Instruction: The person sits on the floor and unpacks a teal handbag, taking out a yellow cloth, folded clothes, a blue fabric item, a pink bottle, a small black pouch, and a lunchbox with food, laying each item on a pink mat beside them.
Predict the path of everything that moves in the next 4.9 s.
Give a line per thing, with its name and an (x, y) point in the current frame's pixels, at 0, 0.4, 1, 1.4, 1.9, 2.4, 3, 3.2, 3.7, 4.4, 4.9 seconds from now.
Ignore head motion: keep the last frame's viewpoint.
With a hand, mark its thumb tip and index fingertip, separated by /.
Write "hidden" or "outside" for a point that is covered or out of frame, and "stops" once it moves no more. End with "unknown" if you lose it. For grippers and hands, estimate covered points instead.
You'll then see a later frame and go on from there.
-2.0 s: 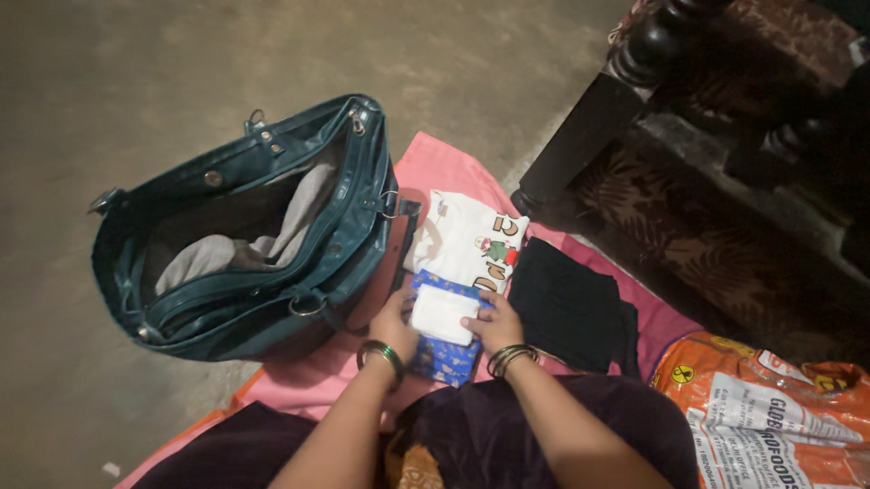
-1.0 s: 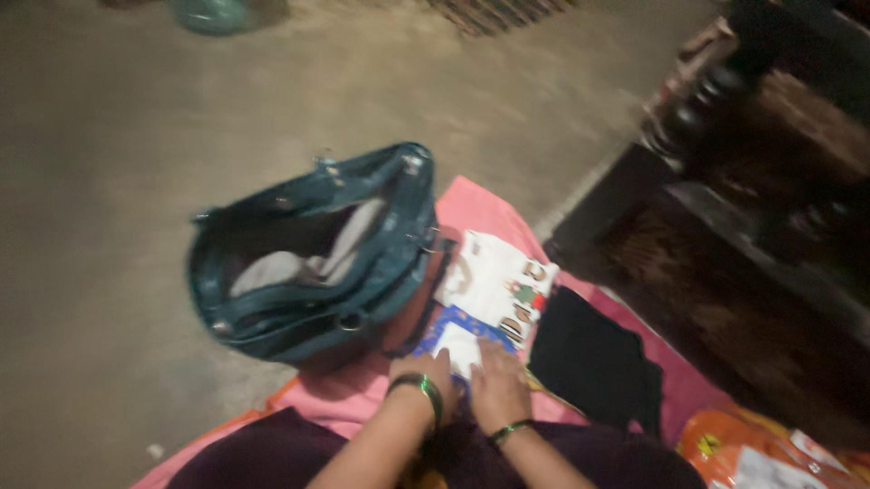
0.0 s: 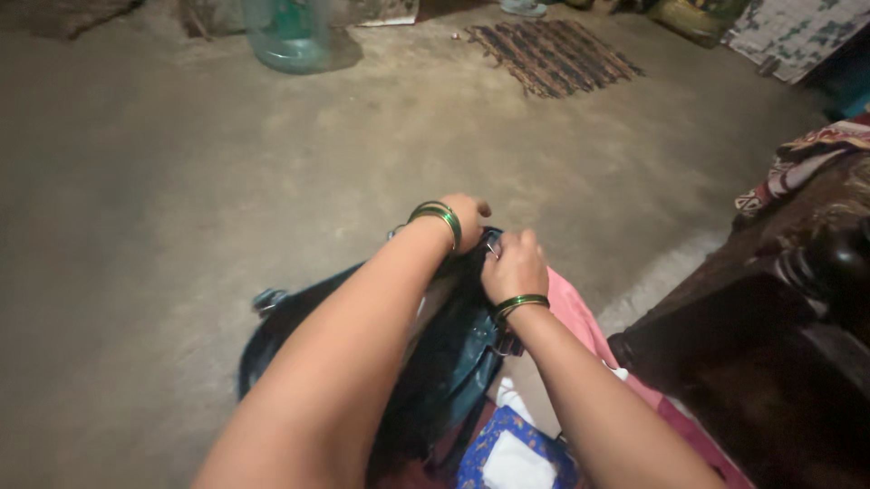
teal handbag: (415, 360) (425, 360) (441, 335) (412, 342) (389, 351) (387, 351) (391, 345) (397, 355) (423, 339) (399, 335) (392, 336)
left hand: (481, 233)/(488, 214) (489, 235)/(494, 226) (493, 214)/(495, 208) (488, 230)/(492, 208) (348, 365)/(343, 361) (351, 354)/(359, 347) (386, 291)/(368, 284) (419, 305)/(406, 286) (428, 301)/(421, 282) (336, 395)/(323, 348) (325, 379)/(313, 373)
right hand: (492, 249)/(501, 245) (490, 251)/(490, 248) (377, 353)/(376, 343) (386, 344)/(385, 342) (395, 311)/(394, 316) (408, 290)/(406, 296) (412, 296)/(411, 299) (416, 309)/(415, 311) (301, 413)/(294, 396) (356, 389)/(369, 376) (416, 337)/(417, 336)

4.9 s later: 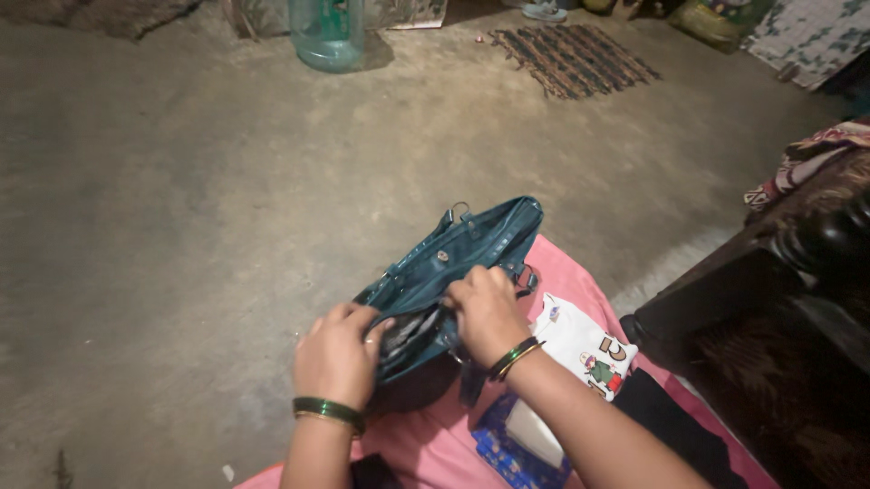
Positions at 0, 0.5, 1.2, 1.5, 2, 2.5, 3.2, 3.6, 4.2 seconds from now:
teal handbag: (435, 299) (440, 304) (419, 318) (413, 322) (403, 324) (434, 316) (436, 317) (433, 313) (434, 303)
left hand: (387, 322)/(376, 319) (380, 316)/(371, 313) (509, 299)/(497, 284) (489, 259)/(490, 286) (474, 255)/(491, 282) (384, 303)/(398, 284) (359, 310)/(352, 265) (360, 309)/(355, 279) (356, 332)/(354, 304)
right hand: (456, 298)/(456, 298) (507, 250)/(512, 247) (516, 266)/(517, 267) (500, 281)/(504, 280) (547, 223)/(549, 220) (450, 329)/(448, 310) (464, 399)/(457, 337) (397, 340)/(420, 285) (383, 354)/(418, 300)

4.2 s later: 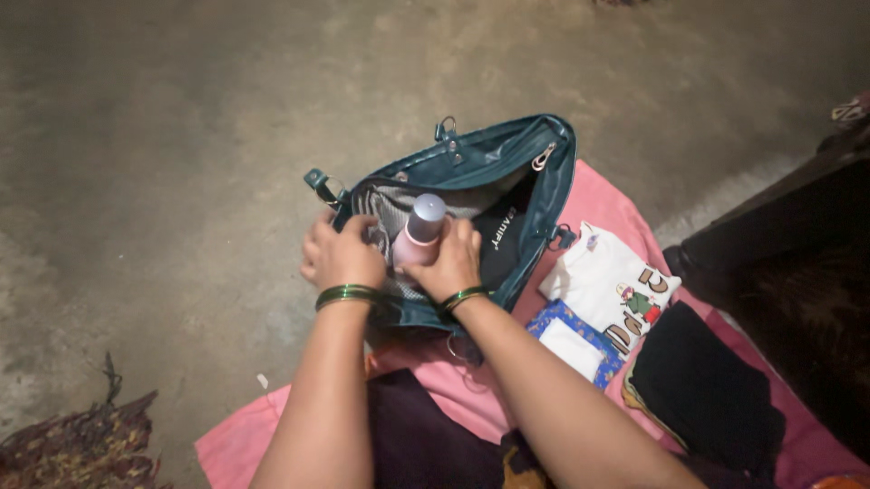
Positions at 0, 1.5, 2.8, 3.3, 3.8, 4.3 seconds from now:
teal handbag: (455, 224) (428, 234) stops
pink bottle with grey cap: (419, 238) (740, 295) (708, 278) (663, 173) (652, 177) (644, 178)
left hand: (375, 249)/(372, 221) (714, 378)/(676, 289) (623, 319)/(602, 272) (574, 300)/(565, 281) (569, 294)/(561, 280) (607, 318)/(598, 298)
right hand: (404, 272)/(437, 219) (678, 386)/(686, 288) (650, 303)/(661, 280) (619, 190)/(659, 171) (613, 192)/(651, 179) (610, 209)/(669, 191)

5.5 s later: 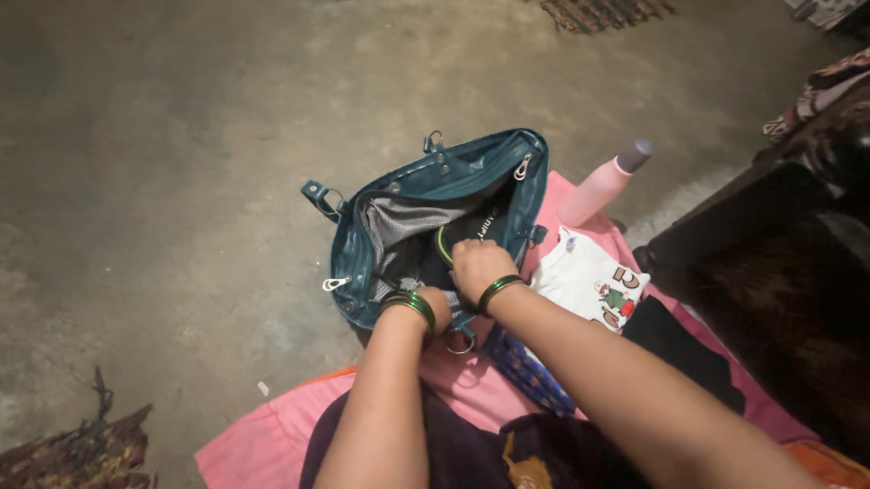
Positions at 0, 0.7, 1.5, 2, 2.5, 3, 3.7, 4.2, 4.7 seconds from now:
teal handbag: (432, 231) (412, 234) (435, 237) (435, 237) (432, 244) (436, 240) (430, 227) (439, 237) (438, 223)
black pouch with green trim: (469, 235) (478, 228) (619, 290) (645, 286) (568, 180) (541, 191) (554, 192) stops
left hand: (440, 321)/(438, 314) (436, 295)/(430, 294) (570, 261)/(546, 231) (597, 274)/(568, 233) (456, 300)/(450, 295) (481, 300)/(466, 296) (414, 294)/(416, 280) (377, 320)/(383, 314) (400, 344)/(401, 316)
right hand: (454, 273)/(464, 257) (513, 201)/(523, 194) (809, 404)/(753, 320) (694, 347)/(666, 321) (597, 212)/(589, 202) (560, 216)/(549, 215) (434, 300)/(418, 271) (452, 297)/(437, 288) (370, 324)/(366, 300)

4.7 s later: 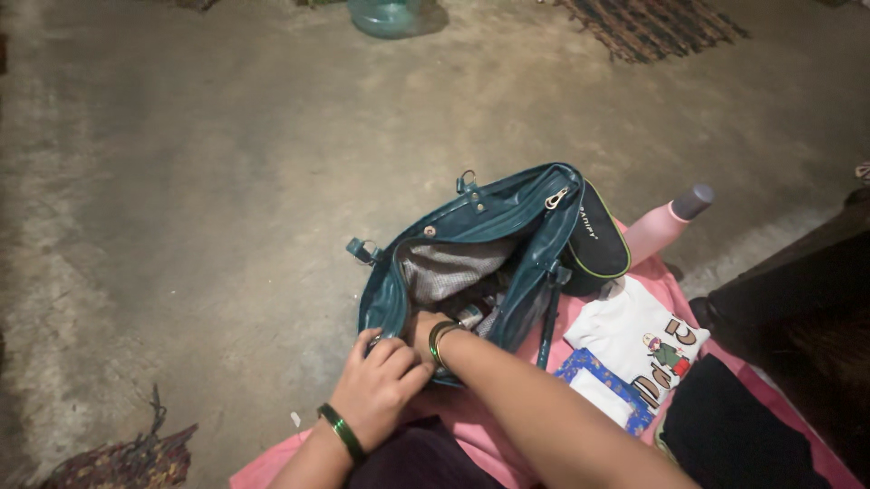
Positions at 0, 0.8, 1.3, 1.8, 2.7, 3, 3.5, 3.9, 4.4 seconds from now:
teal handbag: (469, 272) (497, 291) (479, 303) (487, 295) (310, 279) (283, 286) (316, 293) stops
black pouch with green trim: (595, 238) (595, 238) (595, 238) (595, 238) (595, 238) (595, 238) (583, 234) (533, 292) (528, 294)
small shiny metal bottle: hidden (723, 259) (686, 261) (670, 260) stops
left hand: (425, 395)/(427, 366) (460, 387)/(477, 341) (439, 363)/(444, 328) (463, 360)/(440, 325) (253, 320)/(234, 298) (252, 338)/(229, 309) (513, 321)/(496, 282) (493, 314)/(470, 287) (497, 312)/(482, 277)
right hand: (401, 361)/(398, 334) (703, 274)/(768, 221) (667, 255)/(715, 250) (618, 316)/(660, 293) (382, 349)/(387, 318) (540, 318)/(546, 310) (590, 268)/(588, 265) (518, 339)/(527, 333) (555, 291)/(558, 279)

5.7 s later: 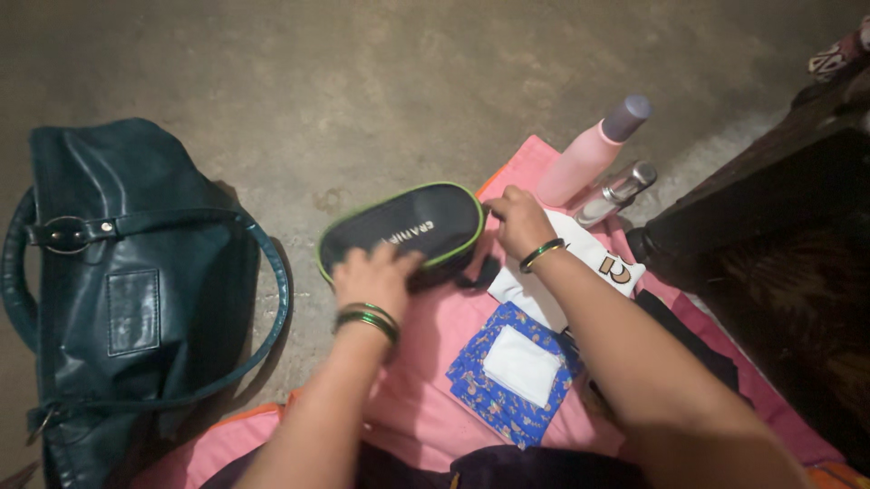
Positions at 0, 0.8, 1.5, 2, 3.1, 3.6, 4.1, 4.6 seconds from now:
black pouch with green trim: (404, 238) (401, 239) (430, 235) (425, 250) (427, 249) (403, 229) (395, 227) (403, 236)
left hand: (395, 272)/(413, 257) (459, 299)/(460, 293) (412, 283)/(416, 261) (425, 275)/(433, 268) (390, 253)/(371, 220) (341, 223)/(328, 222) (382, 240)/(350, 205) (368, 243)/(352, 214)
right hand: (503, 219)/(488, 209) (500, 266)/(493, 258) (476, 268)/(477, 270) (524, 252)/(522, 252) (504, 207)/(488, 200) (499, 239)/(494, 217) (478, 231)/(480, 197) (447, 252)/(464, 234)

